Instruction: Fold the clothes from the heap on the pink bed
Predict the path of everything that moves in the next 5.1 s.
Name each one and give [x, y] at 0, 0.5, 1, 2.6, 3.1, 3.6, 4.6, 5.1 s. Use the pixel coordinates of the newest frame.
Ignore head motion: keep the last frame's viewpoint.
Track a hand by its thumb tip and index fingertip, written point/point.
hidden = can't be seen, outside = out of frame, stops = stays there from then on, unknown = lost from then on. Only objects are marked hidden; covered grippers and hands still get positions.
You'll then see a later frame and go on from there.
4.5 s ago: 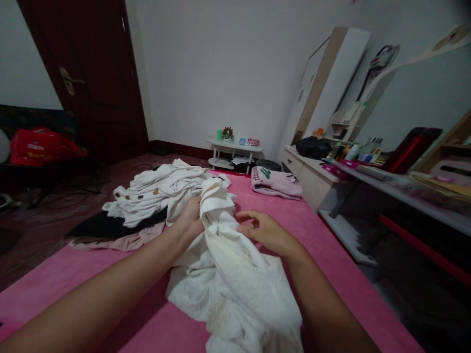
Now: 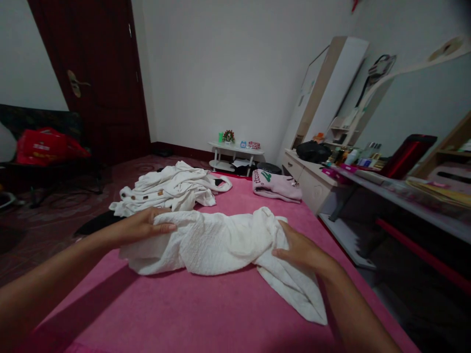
white textured jacket with pearl buttons: [224, 242] [260, 263] [261, 244] [246, 217] [245, 215] [255, 222] [247, 257] [255, 238]
left hand: [176, 229]/[173, 232] [147, 233]/[155, 230] [193, 165]/[194, 161] [213, 213]/[209, 217] [209, 207]/[208, 212] [200, 187]/[202, 191] unknown

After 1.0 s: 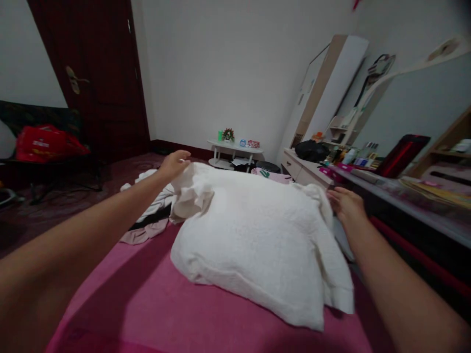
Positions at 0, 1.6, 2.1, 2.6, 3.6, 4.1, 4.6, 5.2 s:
white textured jacket with pearl buttons: [258, 240] [244, 214] [243, 212] [251, 217] [245, 253] [253, 235] [261, 219] [255, 219]
left hand: [193, 162]/[194, 159] [211, 210]/[208, 214] [208, 204]/[208, 209] [200, 184]/[201, 188] unknown

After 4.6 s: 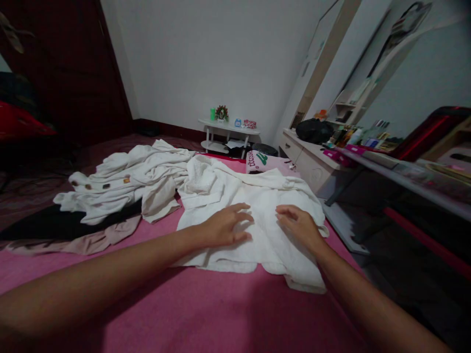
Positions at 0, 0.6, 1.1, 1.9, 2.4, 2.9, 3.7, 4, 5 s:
white textured jacket with pearl buttons: [258, 214] [250, 217] [249, 198] [249, 209] [253, 205] [254, 205] [252, 211] [252, 208] [252, 222]
left hand: [250, 239]/[255, 222] [239, 199]/[245, 197] [268, 228]/[270, 222] [251, 296]/[252, 257] [232, 222]/[232, 219] [232, 203]/[229, 200] [236, 260]/[247, 260] [241, 244]/[250, 245] [197, 237]/[207, 231]
right hand: [279, 215]/[276, 211] [251, 229]/[252, 197] [286, 191]/[291, 180] [265, 232]/[265, 236] [255, 234]/[255, 235] [238, 267]/[244, 252] [263, 242]/[259, 246] [258, 227]/[270, 227] [330, 256]/[333, 260]

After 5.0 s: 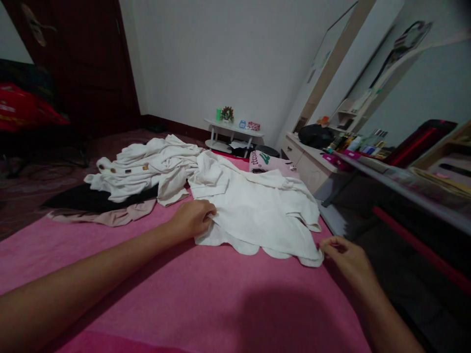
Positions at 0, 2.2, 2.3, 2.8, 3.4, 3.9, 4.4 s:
white textured jacket with pearl buttons: [254, 210] [241, 237] [240, 238] [235, 241] [234, 244] [226, 243] [232, 244]
left hand: [207, 218]/[215, 215] [236, 189]/[237, 183] [235, 190]/[236, 183] unknown
right hand: [320, 241]/[323, 245] [260, 195]/[264, 189] [262, 197]/[265, 190] [295, 221]/[295, 224] [276, 213]/[276, 212] [237, 213]/[236, 212] [232, 219]/[227, 219]

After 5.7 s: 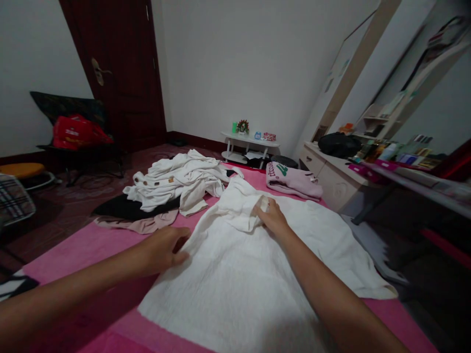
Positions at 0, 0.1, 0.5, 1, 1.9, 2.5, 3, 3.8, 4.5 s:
white textured jacket with pearl buttons: [254, 263] [253, 262] [270, 254] [284, 243] [284, 242] [285, 248] [281, 247] [277, 250] [277, 253]
left hand: [186, 253]/[184, 251] [191, 255]/[188, 251] [227, 262]/[226, 261] [278, 299]/[282, 289] [273, 260]/[281, 250] [276, 226]/[261, 195] [274, 229]/[259, 205] [245, 200]/[250, 195] [247, 190]/[246, 196]

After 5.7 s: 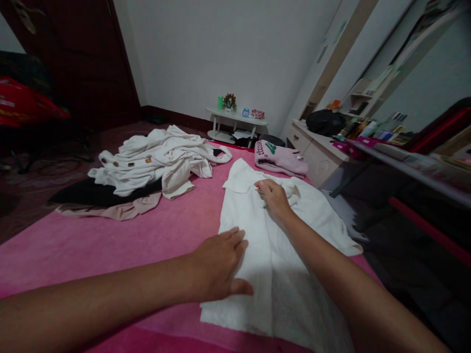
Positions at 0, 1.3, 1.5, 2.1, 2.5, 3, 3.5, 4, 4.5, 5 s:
white textured jacket with pearl buttons: [280, 245] [272, 242] [273, 245] [271, 248] [274, 246] [274, 234] [271, 226] [279, 217] [284, 221] [280, 218]
left hand: [252, 291]/[250, 245] [255, 219]/[257, 201] [239, 189]/[240, 182] [238, 183]/[235, 183] [246, 194]/[241, 186] [257, 217]/[254, 196] [236, 191]/[242, 185] [238, 173]/[231, 168] [261, 163]/[256, 164] [248, 179]/[248, 178]
right hand: [260, 183]/[255, 187] [304, 181]/[298, 176] [276, 181]/[268, 175] [260, 216]/[249, 209] [283, 209]/[275, 216] [261, 184]/[257, 178] [238, 169]/[237, 157] [239, 243]/[235, 212] [247, 204]/[245, 202] [265, 211]/[253, 204]

